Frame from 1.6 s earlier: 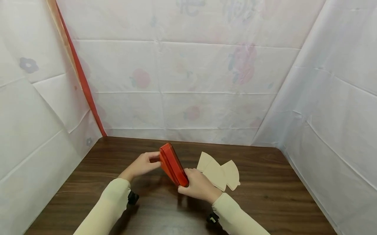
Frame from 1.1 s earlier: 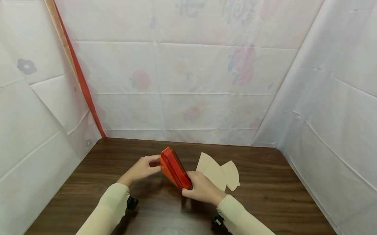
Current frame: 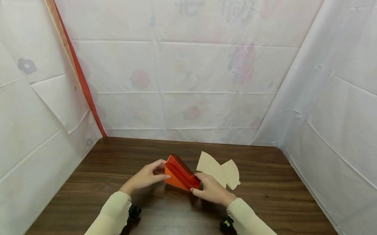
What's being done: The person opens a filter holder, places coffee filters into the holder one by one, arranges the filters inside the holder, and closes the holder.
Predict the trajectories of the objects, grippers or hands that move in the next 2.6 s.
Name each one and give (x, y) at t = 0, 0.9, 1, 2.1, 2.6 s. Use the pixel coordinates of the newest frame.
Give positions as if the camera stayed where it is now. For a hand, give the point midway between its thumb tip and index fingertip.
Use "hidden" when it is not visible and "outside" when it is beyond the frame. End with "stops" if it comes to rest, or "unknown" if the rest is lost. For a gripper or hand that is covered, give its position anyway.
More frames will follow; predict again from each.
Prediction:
orange filter holder with translucent lid: (180, 174) (182, 177) (183, 177) (187, 184) (187, 189)
left hand: (165, 173) (166, 177) (167, 178) (171, 185) (171, 190)
right hand: (186, 187) (188, 185) (189, 186) (194, 192) (194, 196)

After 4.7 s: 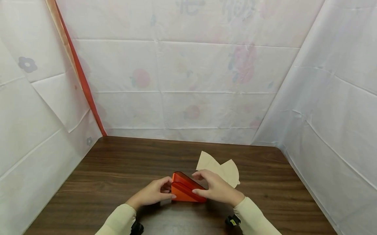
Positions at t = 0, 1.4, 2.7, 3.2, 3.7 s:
right hand: (187, 185) (170, 180) (173, 179) (177, 177) unknown

